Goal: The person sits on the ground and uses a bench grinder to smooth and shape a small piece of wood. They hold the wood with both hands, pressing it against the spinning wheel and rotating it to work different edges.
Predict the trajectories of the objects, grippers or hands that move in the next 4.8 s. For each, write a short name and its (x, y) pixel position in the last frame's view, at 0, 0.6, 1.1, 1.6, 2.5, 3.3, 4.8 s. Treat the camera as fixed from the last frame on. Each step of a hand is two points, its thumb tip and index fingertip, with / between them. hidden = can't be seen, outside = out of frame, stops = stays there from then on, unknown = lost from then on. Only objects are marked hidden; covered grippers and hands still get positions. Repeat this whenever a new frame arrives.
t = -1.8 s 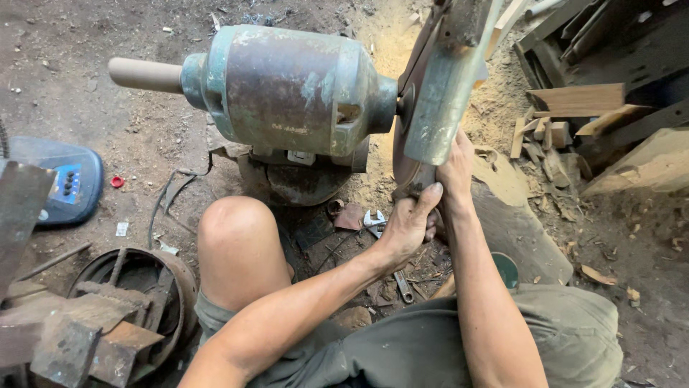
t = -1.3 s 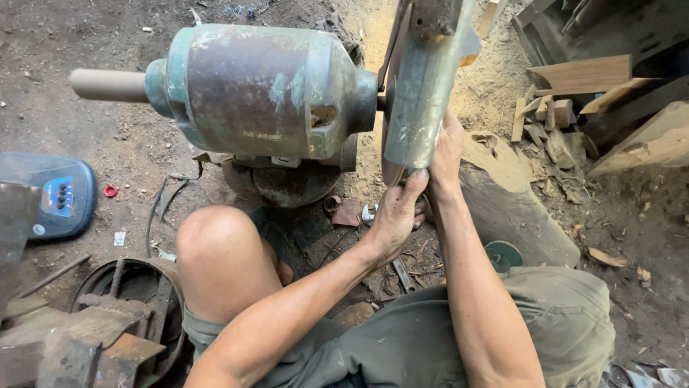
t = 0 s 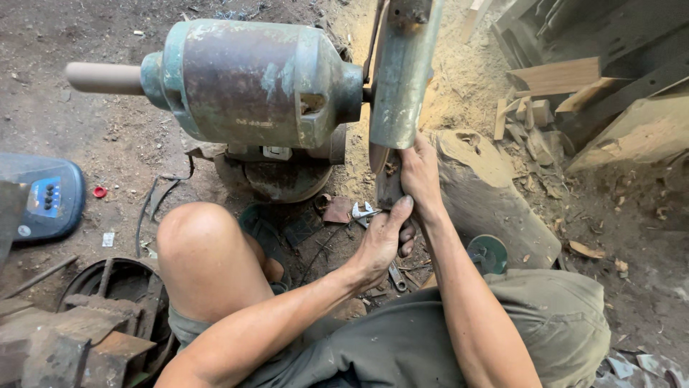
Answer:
curved dark wooden handle piece: (395, 164) (406, 155) (414, 148) (404, 150) (444, 146) (445, 229) (410, 215)
left hand: (405, 201)/(406, 230) (411, 178)/(414, 208) (417, 165)/(418, 191) (412, 177)/(413, 205) (431, 220)/(408, 207) (427, 204)/(442, 199) (424, 257)/(433, 252)
right hand: (399, 134)/(390, 132) (406, 117)/(397, 119) (416, 100)/(405, 99) (407, 112)/(397, 110) (476, 136)/(433, 140) (431, 245)/(445, 200) (414, 175)/(407, 155)

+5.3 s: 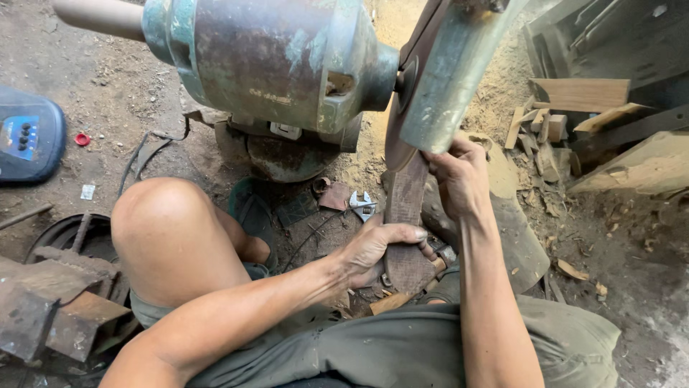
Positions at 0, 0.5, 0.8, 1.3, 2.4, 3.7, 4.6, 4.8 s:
curved dark wooden handle piece: (409, 192) (412, 177) (417, 163) (412, 176) (435, 203) (412, 160) (404, 175) (403, 177)
left hand: (418, 234)/(426, 229) (424, 217)/(427, 208) (426, 204)/(428, 196) (423, 212)/(427, 205) (407, 221)/(427, 216) (404, 198)/(398, 183) (392, 223)/(389, 206) (389, 227)/(382, 205)
right hand: (427, 151)/(426, 141) (436, 130)/(430, 116) (439, 121)/(432, 106) (432, 120)/(426, 115) (479, 165)/(443, 147) (428, 110)/(421, 104) (439, 125)/(413, 136) (438, 133)/(415, 126)

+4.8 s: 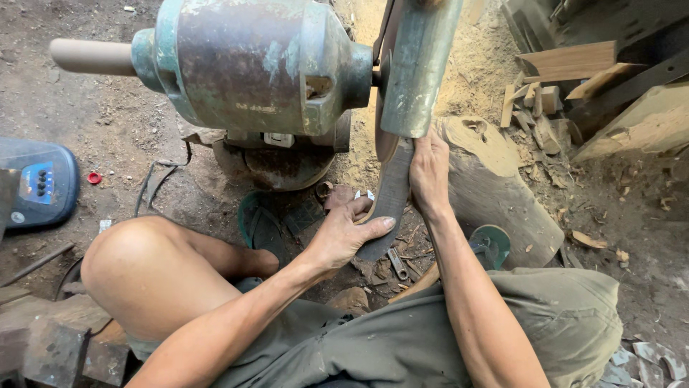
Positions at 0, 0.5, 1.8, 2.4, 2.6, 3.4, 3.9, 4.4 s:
curved dark wooden handle piece: (396, 172) (391, 187) (419, 147) (408, 150) (408, 150) (398, 163) (401, 183) (414, 160)
left hand: (389, 222)/(381, 202) (385, 239)/(386, 221) (403, 178)/(403, 167) (394, 185)/(397, 178) (392, 191)/(396, 182) (385, 218)/(389, 207) (386, 243)/(391, 227) (404, 208)/(410, 202)
right hand: (424, 124)/(402, 121) (421, 137)/(396, 156) (438, 83)/(423, 86) (429, 92)/(415, 99) (421, 98)/(412, 103) (426, 117)/(405, 123) (425, 143)/(408, 151) (435, 105)/(420, 92)

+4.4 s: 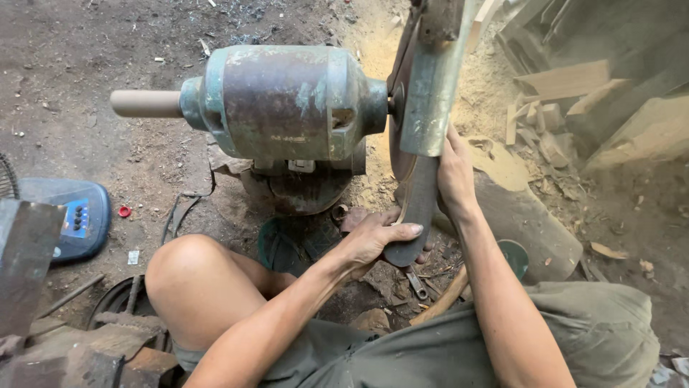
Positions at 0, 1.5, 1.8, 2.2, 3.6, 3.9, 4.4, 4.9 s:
curved dark wooden handle piece: (423, 181) (471, 193) (463, 195) (430, 223) (433, 197) (429, 195) (428, 203) (433, 208)
left hand: (416, 226)/(422, 221) (408, 248)/(423, 228) (416, 247)/(415, 222) (422, 240)/(421, 225) (403, 223)/(399, 193) (405, 218)/(410, 201) (433, 240)/(422, 213) (448, 260)/(433, 226)
right hand: (439, 132)/(425, 120) (505, 173)/(493, 153) (484, 190)/(531, 157) (440, 246)/(433, 206) (459, 206)/(461, 175) (454, 203)/(451, 175) (444, 197)/(438, 170) (444, 189)/(435, 165)

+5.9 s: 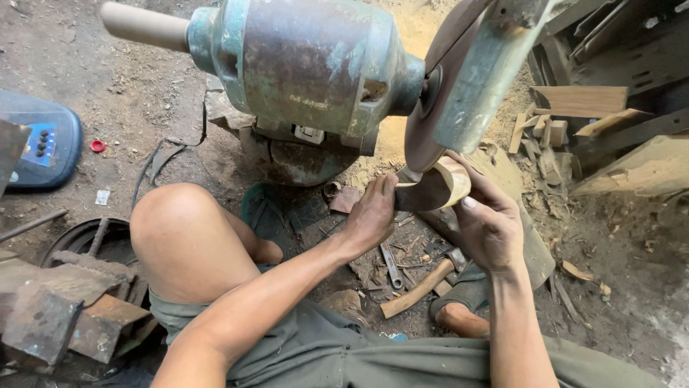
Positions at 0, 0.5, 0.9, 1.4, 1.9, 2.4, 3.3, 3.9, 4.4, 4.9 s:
curved dark wooden handle piece: (431, 191) (427, 187) (429, 202) (430, 216) (432, 226) (435, 220) (427, 226) (426, 211) (423, 213) (429, 221)
left hand: (377, 206)/(394, 173) (398, 214)/(398, 190) (425, 252)/(419, 215) (436, 275)/(428, 223) (446, 280)/(438, 238) (443, 258)/(435, 218) (434, 296)/(434, 242) (431, 259)/(435, 249) (426, 263)/(431, 248) (431, 277)/(432, 241)
right hand: (466, 204)/(455, 160) (458, 196)/(451, 156) (455, 187)/(444, 157) (448, 185)/(439, 155) (446, 176)/(442, 154) (459, 159)/(445, 157) (439, 177)/(442, 146) (443, 153)/(439, 143) (439, 153)/(434, 146) (451, 199)/(453, 167)

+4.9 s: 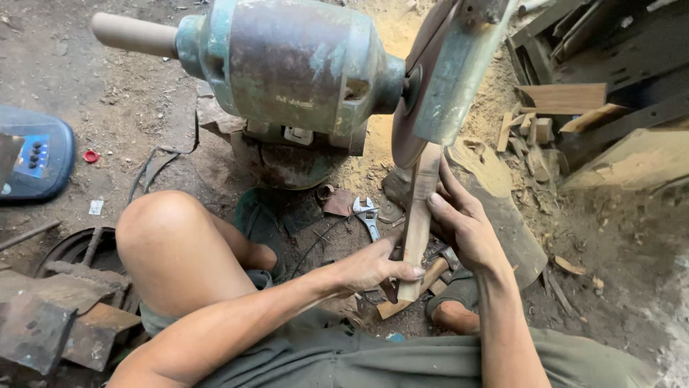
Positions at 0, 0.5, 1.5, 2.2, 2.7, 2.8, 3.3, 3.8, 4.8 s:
curved dark wooden handle piece: (419, 220) (415, 198) (414, 180) (410, 182) (409, 185) (409, 185) (408, 182) (405, 181) (429, 237)
left hand: (421, 274)/(423, 240) (410, 279)/(431, 230) (413, 199)/(423, 196) (418, 184)/(425, 186) (412, 189)/(421, 188) (412, 193)/(420, 193) (410, 219)/(417, 211) (409, 232)/(418, 238) (422, 277)/(400, 211)
right hand: (438, 198)/(440, 167) (430, 156)/(420, 141) (426, 102)/(425, 97) (423, 97)/(427, 89) (426, 117)/(431, 106) (428, 133)/(431, 121) (427, 128)/(420, 129) (419, 141)/(414, 133) (428, 229)/(456, 177)

